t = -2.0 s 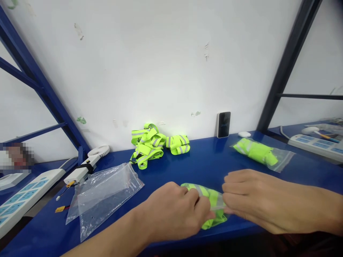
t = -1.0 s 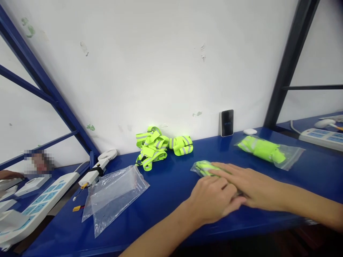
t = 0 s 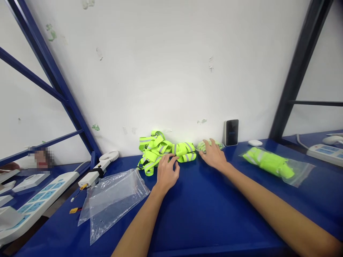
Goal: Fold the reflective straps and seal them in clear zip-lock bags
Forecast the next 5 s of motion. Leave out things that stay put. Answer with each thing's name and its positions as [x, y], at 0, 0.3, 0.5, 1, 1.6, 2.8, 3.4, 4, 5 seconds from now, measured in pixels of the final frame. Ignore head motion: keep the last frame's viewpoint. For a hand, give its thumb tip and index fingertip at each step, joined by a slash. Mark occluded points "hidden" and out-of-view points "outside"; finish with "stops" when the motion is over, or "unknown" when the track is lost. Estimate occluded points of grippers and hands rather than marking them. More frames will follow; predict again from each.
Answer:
bagged neon reflective strap: [210, 147] [217, 145] stops
neon reflective strap with black buckle: [155, 146] [155, 146] [155, 146] [154, 149] hidden [201, 183] [193, 187] [204, 182] [189, 177]
left hand: [176, 163]/[179, 159] [174, 163]/[178, 158] [163, 166]/[166, 161] [148, 192]/[144, 179] [146, 190]/[145, 182] unknown
right hand: [201, 149]/[203, 140] [198, 156]/[195, 156] [191, 168]/[188, 169] [155, 168]/[151, 162] unknown

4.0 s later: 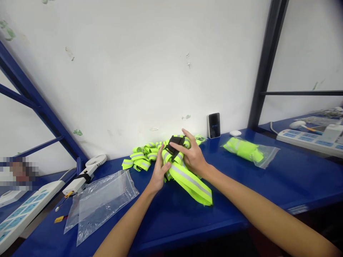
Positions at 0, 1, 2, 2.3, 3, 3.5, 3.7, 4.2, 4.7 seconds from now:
neon reflective strap with black buckle: [185, 175] [171, 172] [169, 160] [171, 162] [167, 159] [172, 181] [175, 185] [187, 197] [171, 166]
right hand: [185, 149]/[172, 144] [169, 169]/[166, 161] [166, 145]/[162, 140] [176, 143]/[178, 143] [170, 151]/[167, 143] [150, 170]/[151, 165] [155, 178]/[157, 174] [170, 196]/[169, 189] [181, 164]/[179, 165]

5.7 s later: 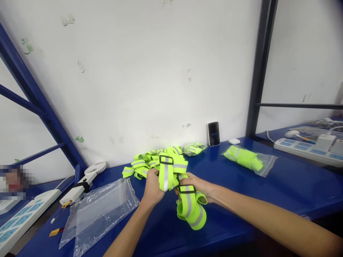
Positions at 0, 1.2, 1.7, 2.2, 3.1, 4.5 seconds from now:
neon reflective strap with black buckle: [180, 182] [192, 162] [186, 165] [188, 176] [181, 175] [180, 176]
left hand: [178, 179]/[169, 186] [183, 176]/[178, 162] [188, 181]/[190, 175] [185, 200]/[187, 207] unknown
right hand: [179, 187]/[175, 182] [191, 148]/[187, 151] [188, 150]/[190, 150] [192, 140]/[194, 145] [189, 178]/[177, 159] [176, 163]/[178, 166]

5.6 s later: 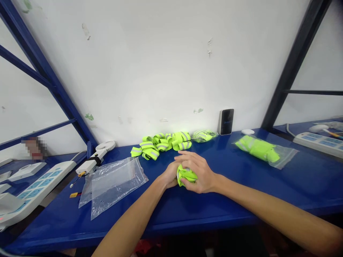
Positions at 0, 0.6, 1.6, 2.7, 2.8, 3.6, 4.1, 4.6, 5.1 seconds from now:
neon reflective strap with black buckle: [186, 175] [188, 179] [187, 154] [192, 154] [192, 154] [192, 154] [192, 155] [192, 155] [190, 157]
clear zip-lock bag: [116, 186] [116, 186] [156, 165] [163, 161] [163, 161] [161, 163] [159, 163] [161, 162] [161, 161]
right hand: [183, 178]/[180, 171] [187, 185]/[188, 181] [185, 145]/[193, 143] [190, 146]/[199, 143] [190, 147]/[198, 144] [190, 150]/[197, 143] [189, 150]/[196, 144] stops

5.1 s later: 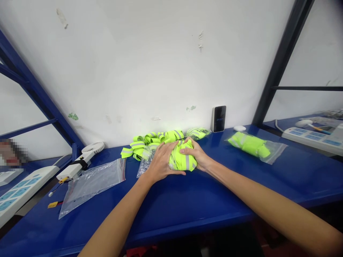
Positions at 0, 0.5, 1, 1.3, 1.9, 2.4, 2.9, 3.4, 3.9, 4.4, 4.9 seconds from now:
neon reflective strap with black buckle: [183, 156] [183, 154] [182, 158] [185, 155] [182, 157] [185, 154] [183, 154] [184, 160] [180, 160] [175, 161] [176, 161]
clear zip-lock bag: [150, 162] [153, 159] [153, 175] [158, 175] [157, 176] [160, 166] [160, 165] [158, 165] [154, 162] [157, 160] [158, 160]
left hand: [186, 176]/[179, 142] [183, 172]/[177, 138] [180, 175]/[172, 157] [182, 165]/[176, 162] [179, 167]/[177, 151] [187, 170]/[178, 144] [191, 170]/[180, 144] [190, 176]/[184, 154] [185, 178]/[180, 147] [182, 179]/[175, 151] [186, 179]/[179, 151]
right hand: [180, 151]/[187, 144] [182, 149]/[189, 141] [181, 158]/[185, 146] [182, 153]/[187, 142] [181, 153]/[186, 144] [183, 147]/[188, 142] [183, 147]/[188, 144] [184, 153]/[187, 152] [185, 162]/[177, 149] [180, 162]/[174, 153] [180, 165]/[173, 157]

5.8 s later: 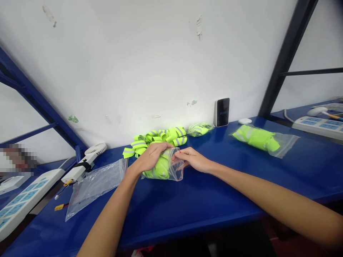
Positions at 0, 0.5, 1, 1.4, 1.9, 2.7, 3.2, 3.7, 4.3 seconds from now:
neon reflective strap with black buckle: [158, 166] [159, 175] [161, 177] stops
clear zip-lock bag: [165, 166] [166, 170] [167, 171] stops
left hand: [166, 144]/[175, 149] [170, 146]/[168, 154] [171, 144]/[170, 150] [171, 144]/[169, 150] [172, 145]/[171, 152] [173, 146]/[170, 153] [173, 145]/[171, 153] [173, 146]/[172, 152] [176, 151]/[177, 155]
right hand: [175, 153]/[172, 162] [178, 149]/[175, 150] [175, 154]/[177, 159] [175, 155]/[177, 162] [175, 156]/[177, 160] [175, 155]/[177, 161] [175, 155]/[176, 160] [176, 155]/[176, 161] [177, 154]/[178, 157]

